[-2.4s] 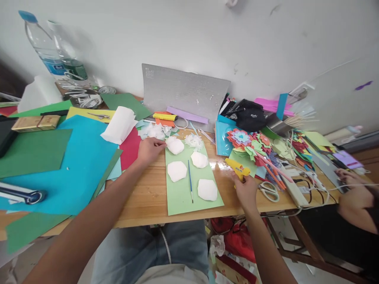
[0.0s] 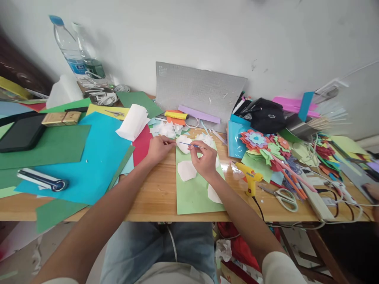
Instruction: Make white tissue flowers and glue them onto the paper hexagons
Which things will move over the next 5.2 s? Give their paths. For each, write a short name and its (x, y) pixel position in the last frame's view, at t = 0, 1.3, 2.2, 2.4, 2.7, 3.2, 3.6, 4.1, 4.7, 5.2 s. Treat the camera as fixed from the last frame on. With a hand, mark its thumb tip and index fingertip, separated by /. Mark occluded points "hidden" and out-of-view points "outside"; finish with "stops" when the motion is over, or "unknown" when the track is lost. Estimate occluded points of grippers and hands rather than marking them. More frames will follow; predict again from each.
thin blue paintbrush: (191, 145) (192, 150) (192, 150) (194, 149) (201, 162) (199, 184) stops
small white tissue petal: hidden hidden hidden hidden hidden hidden hidden (154, 125) (193, 151) (193, 153)
left hand: (176, 144)/(175, 144) (177, 145)/(176, 144) (176, 145)/(176, 144) (176, 144)/(176, 144) (159, 127)/(164, 128) (167, 135)/(163, 134) (164, 130)/(163, 133) (155, 124)/(154, 128) (195, 151)/(190, 154) (193, 151)/(190, 153)
right hand: (192, 147)/(190, 147) (193, 151)/(189, 150) (193, 152)/(189, 150) (195, 152)/(192, 151) (205, 172)/(198, 167) (203, 189)/(197, 184) (205, 189)/(197, 186) (210, 183)/(201, 179) (196, 149)/(196, 149) (198, 153)/(194, 151)

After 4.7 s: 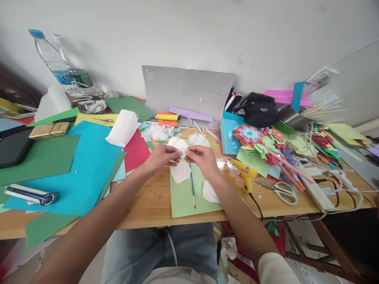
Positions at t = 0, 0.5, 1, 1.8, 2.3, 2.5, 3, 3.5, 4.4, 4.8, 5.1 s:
right hand: (185, 151)/(186, 150) (188, 155)/(184, 152) (188, 157)/(181, 156) (185, 156)/(184, 157) (185, 156)/(186, 158) (184, 159)/(185, 157) (188, 156)/(186, 155) stops

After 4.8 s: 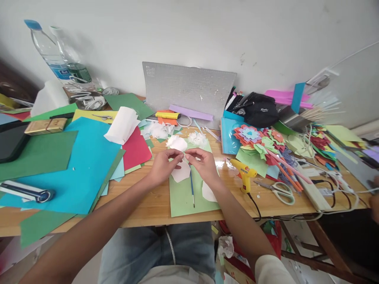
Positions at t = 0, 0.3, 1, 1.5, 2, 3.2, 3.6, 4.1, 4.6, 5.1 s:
thin blue paintbrush: (192, 185) (192, 185) (192, 185) (192, 185) (195, 188) (183, 149) (177, 147) (172, 140) (171, 137) (187, 141)
small white tissue petal: (184, 155) (185, 155) (184, 155) (168, 146) stops
left hand: (186, 156)/(185, 159) (189, 158)/(186, 156) (188, 157)/(185, 159) (167, 148)/(168, 150) (168, 148)/(169, 149) (167, 147)/(168, 150) (166, 148)/(168, 150) (161, 149)/(165, 148) (162, 151)/(165, 151) (165, 153)/(166, 158)
right hand: (186, 156)/(185, 154) (187, 155)/(187, 156) (186, 156)/(187, 157) (197, 162)/(192, 162) (199, 186)/(196, 189) (180, 150)/(177, 150) (177, 149)/(172, 149) (174, 142)/(171, 145) (174, 141)/(171, 143) (186, 144)/(183, 144)

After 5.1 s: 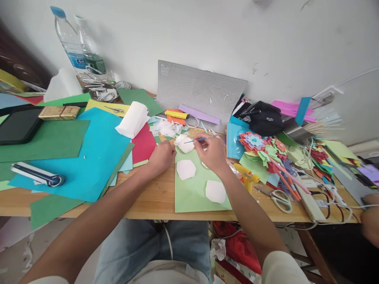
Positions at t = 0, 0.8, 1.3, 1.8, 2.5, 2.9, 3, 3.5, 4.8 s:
thin blue paintbrush: (198, 140) (202, 177) stops
small white tissue petal: hidden hidden hidden hidden hidden (174, 136) (186, 143) (190, 154) (191, 150)
left hand: (173, 151)/(173, 156) (159, 134)/(158, 133) (154, 132)/(152, 133) (154, 129)/(154, 131) (155, 130)/(155, 133) (174, 133)/(171, 136) (184, 141)/(180, 143) (194, 152)/(188, 153) (191, 149)/(188, 150)
right hand: (196, 143)/(193, 143) (204, 165)/(198, 166) (200, 157)/(194, 155) (200, 157)/(194, 156) (198, 159)/(193, 158) (200, 154)/(196, 153) (198, 153)/(195, 150) (195, 151)/(194, 150) (199, 149)/(195, 151)

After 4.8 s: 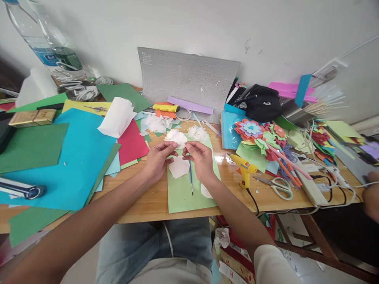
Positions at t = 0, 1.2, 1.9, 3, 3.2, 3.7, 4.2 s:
left hand: (179, 145)/(176, 146) (181, 146)/(180, 148) (177, 145)/(175, 146) (145, 127)/(146, 116) (173, 138)/(174, 137) (181, 147)/(180, 150) (178, 145)/(178, 149)
right hand: (188, 144)/(185, 146) (184, 147)/(181, 149) (188, 144)/(186, 146) (189, 144)/(188, 147) (188, 145)/(187, 148) (186, 147)/(185, 146) (186, 152)/(178, 150)

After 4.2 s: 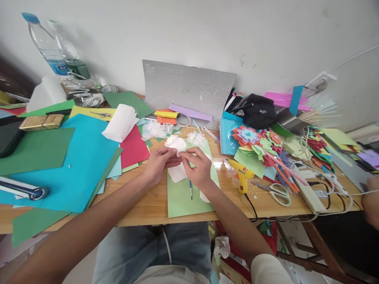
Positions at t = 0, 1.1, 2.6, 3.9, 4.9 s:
small white tissue petal: (178, 153) (183, 154) (182, 156) (185, 155) (168, 142)
left hand: (178, 149)/(178, 153) (182, 151)/(180, 154) (185, 154)/(186, 158) (185, 156)/(182, 157) (167, 139)/(164, 141)
right hand: (186, 157)/(178, 154) (184, 155)/(184, 157) (184, 155)/(183, 155) (186, 153)/(187, 156) (268, 198)/(264, 200)

